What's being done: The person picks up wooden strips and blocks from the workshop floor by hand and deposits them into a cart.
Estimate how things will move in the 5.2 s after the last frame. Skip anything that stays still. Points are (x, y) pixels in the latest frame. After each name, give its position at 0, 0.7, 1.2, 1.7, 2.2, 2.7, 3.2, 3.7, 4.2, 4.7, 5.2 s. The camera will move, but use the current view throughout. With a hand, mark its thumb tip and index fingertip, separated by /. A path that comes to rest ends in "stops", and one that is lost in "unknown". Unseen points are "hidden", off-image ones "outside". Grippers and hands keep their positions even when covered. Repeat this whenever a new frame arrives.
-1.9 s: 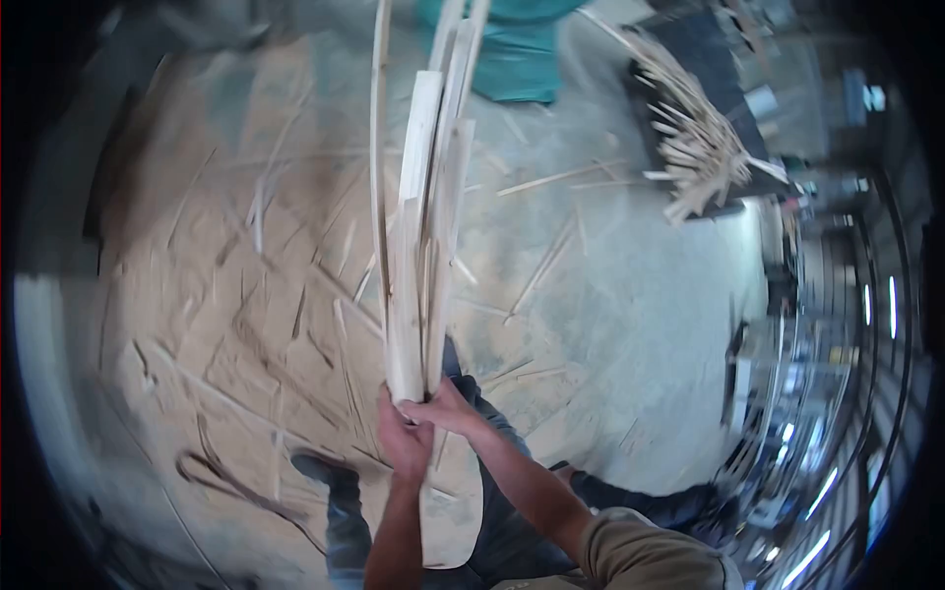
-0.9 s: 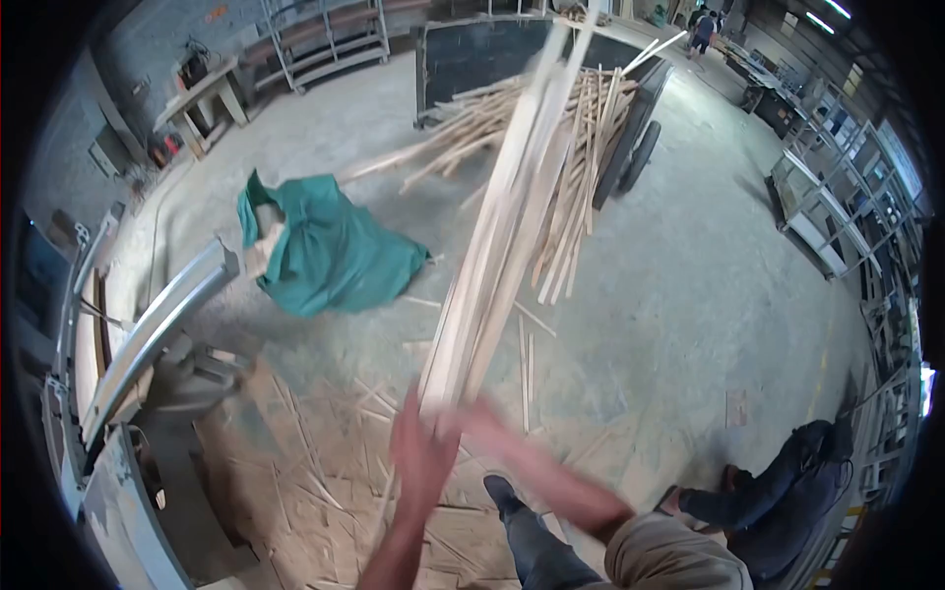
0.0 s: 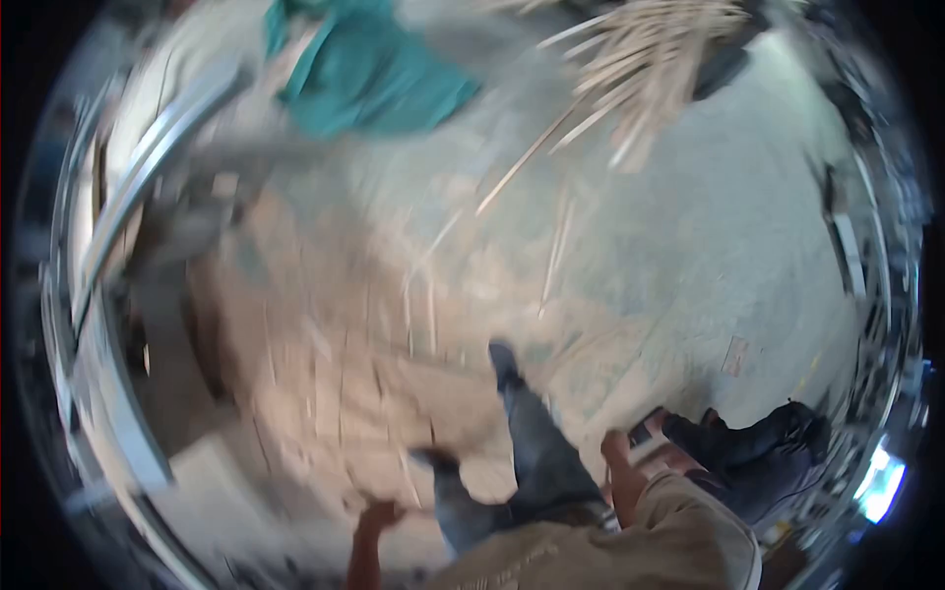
long thin wooden strip: (363, 452) (363, 452) (372, 449) (358, 432) (350, 436) (346, 440) (352, 398) (303, 348) (264, 387) (296, 416) (355, 435)
pale flat wooden strip: (411, 363) (411, 363) (399, 357) (370, 392) (359, 397) (367, 382) (402, 332) (313, 79) (307, 83) (345, 321) (325, 328)
small rectangular wooden block: hidden (369, 428) (369, 428) (363, 428) (361, 433) (359, 440) (364, 400) (294, 337) (261, 386) (296, 410) (365, 433)
short wide wooden board: hidden (395, 408) (395, 408) (369, 390) (360, 394) (385, 398) (390, 375) (280, 107) hidden hidden hidden
left hand: (409, 512)/(397, 500) (404, 460)/(407, 465) (374, 443)/(372, 446) (372, 423)/(367, 435) (367, 435)/(362, 445) (348, 445)/(358, 438) (352, 397)/(361, 385) (291, 329)/(297, 325) (265, 381)/(277, 388) (302, 410)/(299, 416) (370, 424)/(358, 437)
right hand: (606, 433)/(608, 433) (441, 379)/(444, 366) (430, 373)/(430, 366) (364, 404)/(376, 401) (356, 408)/(364, 409) (382, 414)/(391, 422) (408, 388)/(417, 394) (291, 105)/(297, 120) (320, 150)/(332, 152) (385, 321)/(392, 313) (334, 333)/(335, 323)

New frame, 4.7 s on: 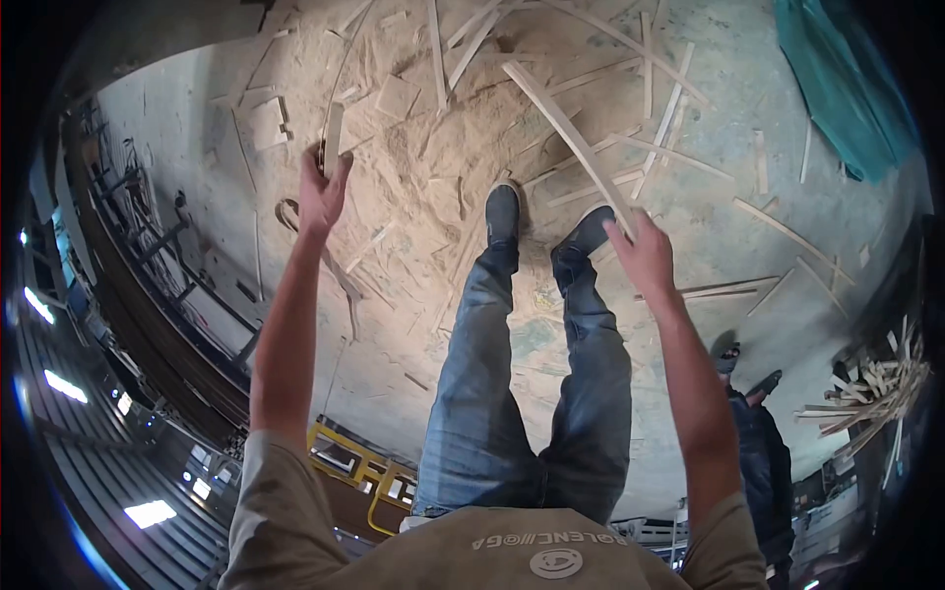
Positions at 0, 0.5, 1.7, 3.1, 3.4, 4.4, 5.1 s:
long thin wooden strip: (325, 147) (366, 188) (393, 175) (433, 165) (426, 146) (359, 221) (359, 221)
pale flat wooden strip: (570, 140) (516, 36) (346, 63) (488, 95) (513, 86) (602, 46) (584, 56)
small rectangular wooden block: (334, 139) (383, 197) (439, 190) (403, 150) (413, 133) hidden hidden
square wooden board: (396, 97) (396, 97) (396, 97) (447, 134) (463, 122) hidden (648, 1)
left hand: (346, 161)/(330, 155) (400, 198)/(371, 196) (446, 202)/(429, 195) (398, 157)/(403, 137) (404, 148)/(411, 131) (330, 144)/(325, 150) (293, 147)/(300, 139)
right hand: (612, 226)/(627, 227) (500, 84)/(513, 71) (397, 99)/(395, 91) (444, 128)/(458, 96) (457, 118)/(457, 106) (558, 103)/(565, 92) (572, 112)/(579, 96)

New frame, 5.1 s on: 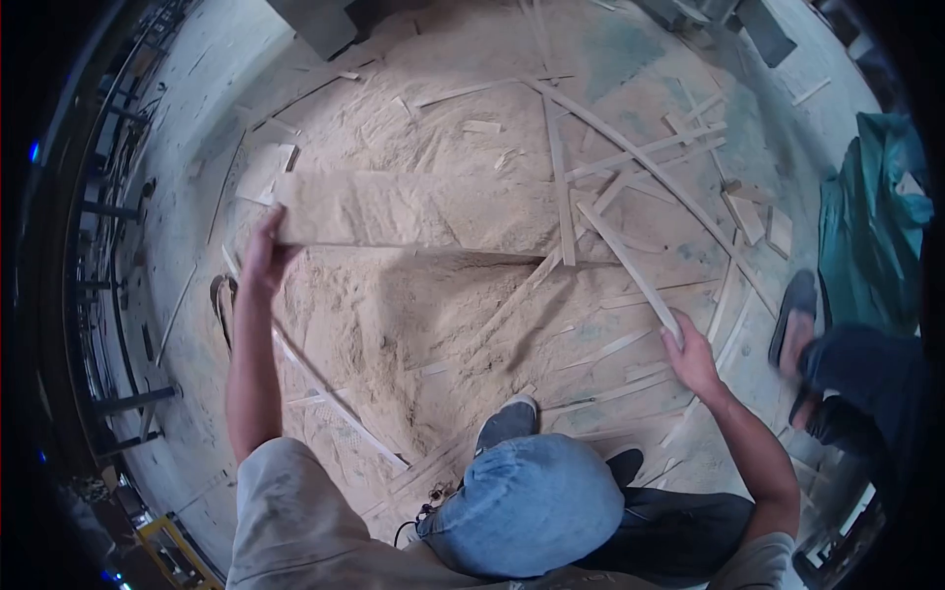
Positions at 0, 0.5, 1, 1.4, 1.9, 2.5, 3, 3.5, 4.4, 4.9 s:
pale flat wooden strip: (632, 268) (663, 194) (588, 116) stops
long wide striped plank: (421, 214) (277, 8) (796, 101) (796, 166) (766, 131) (729, 140) (763, 155) (793, 84) (832, 189) (740, 61)
small square wooden block: (334, 133) hidden hidden hidden (394, 118) (275, 165) (278, 171) (405, 164) (795, 246) (795, 246)
right hand: (667, 333)/(675, 314) (695, 277)/(714, 255) (847, 143)/(817, 93) (897, 234)/(913, 210) unknown

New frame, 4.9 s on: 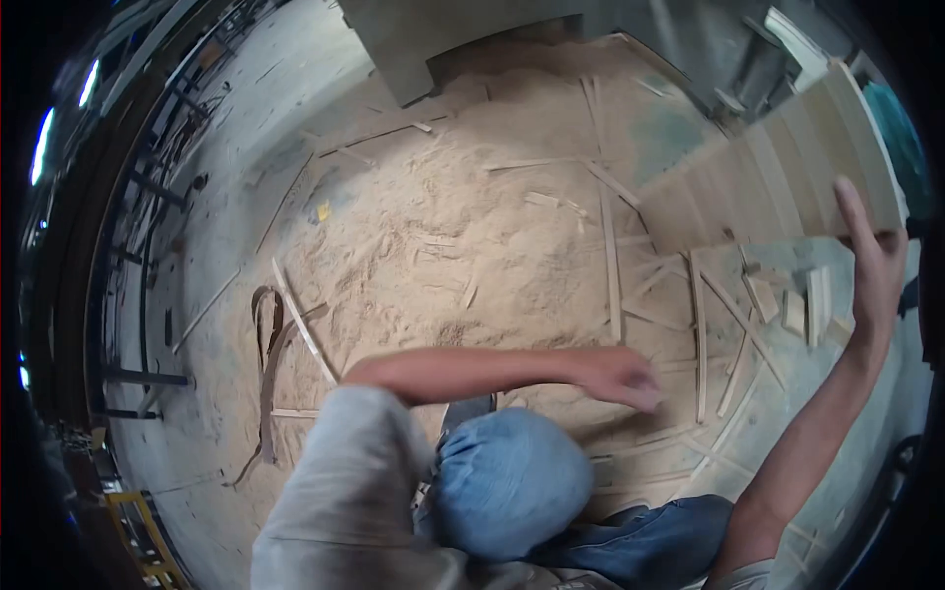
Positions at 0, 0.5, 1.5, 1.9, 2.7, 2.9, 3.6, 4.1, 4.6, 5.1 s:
long wide striped plank: (760, 177) (467, 65) (336, 88) (559, 182) (654, 295) (689, 348) hidden (769, 447) (761, 476) (794, 430)
broken striped plank piece: hidden hidden (327, 190) (438, 241) (480, 179) (507, 142) (807, 372) (798, 378) (785, 339) (719, 442)
left hand: (649, 400)/(651, 387) (405, 124)/(363, 80) (334, 138)/(336, 126) (442, 272)/(419, 264) unknown
right hand: (841, 189)/(849, 179) (661, 8)/outside (354, 42)/(363, 29) (797, 255)/(808, 241) unknown

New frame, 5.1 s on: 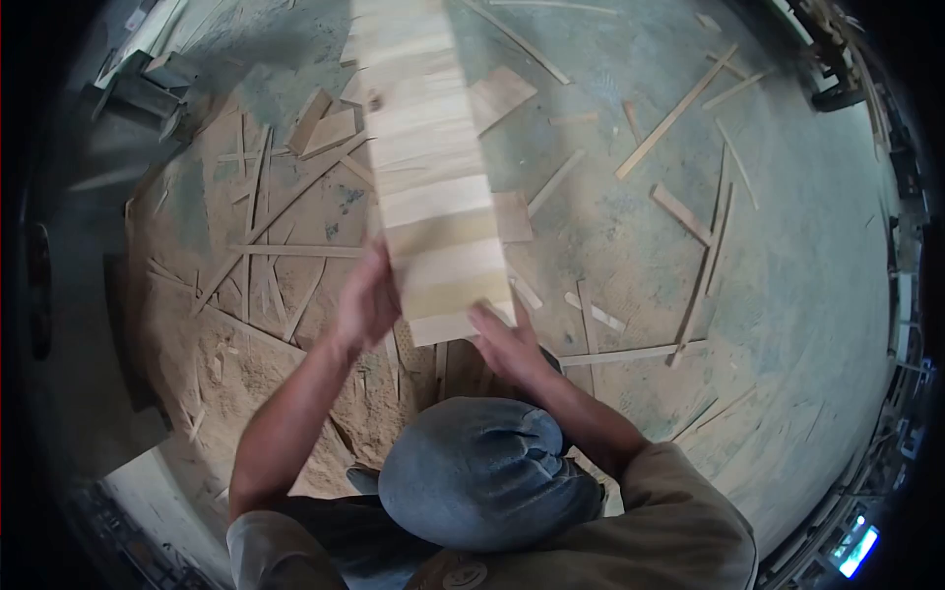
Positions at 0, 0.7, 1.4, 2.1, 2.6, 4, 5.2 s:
long wide striped plank: (428, 155) (355, 313) (321, 233) (324, 218) (356, 207) (349, 264) (560, 162)
broken striped plank piece: (499, 217) (499, 217) (499, 217) (499, 217) (499, 217) (499, 217) (465, 240)
short broken plank piece: (496, 97) (451, 120) (599, 145) (471, 216) (753, 118) (445, 311) (593, 144)
left hand: (379, 244)/(412, 221) (272, 473)/(284, 441) (178, 329)/(191, 318) (215, 231)/(228, 239) (251, 222)/(251, 231) (324, 332)/(321, 305) (435, 270)/(426, 213)
right hand: (476, 311)/(479, 282) (519, 102)/(488, 66) (639, 194)/(648, 183) (559, 232)/(572, 235) (646, 208)/(667, 208) (460, 345)/(488, 324) (583, 173)/(583, 155)

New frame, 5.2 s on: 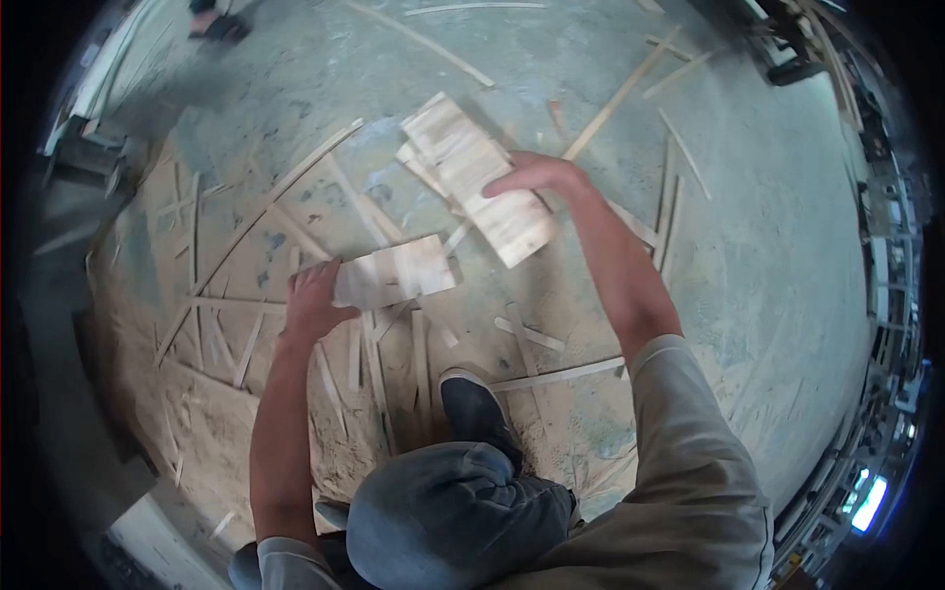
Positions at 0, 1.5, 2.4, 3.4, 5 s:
long wide striped plank: (470, 184) (452, 313) (182, 253) hidden hidden
broken striped plank piece: (387, 274) (418, 263) (145, 298) hidden hidden
short broken plank piece: (478, 174) (459, 270) (162, 264) hidden hidden
left hand: (354, 314)/(338, 257) (423, 329)/(414, 284) (153, 410)/(187, 333) unknown
right hand: (493, 196)/(498, 172) (453, 343)/(461, 263) (224, 202)/(236, 181) unknown

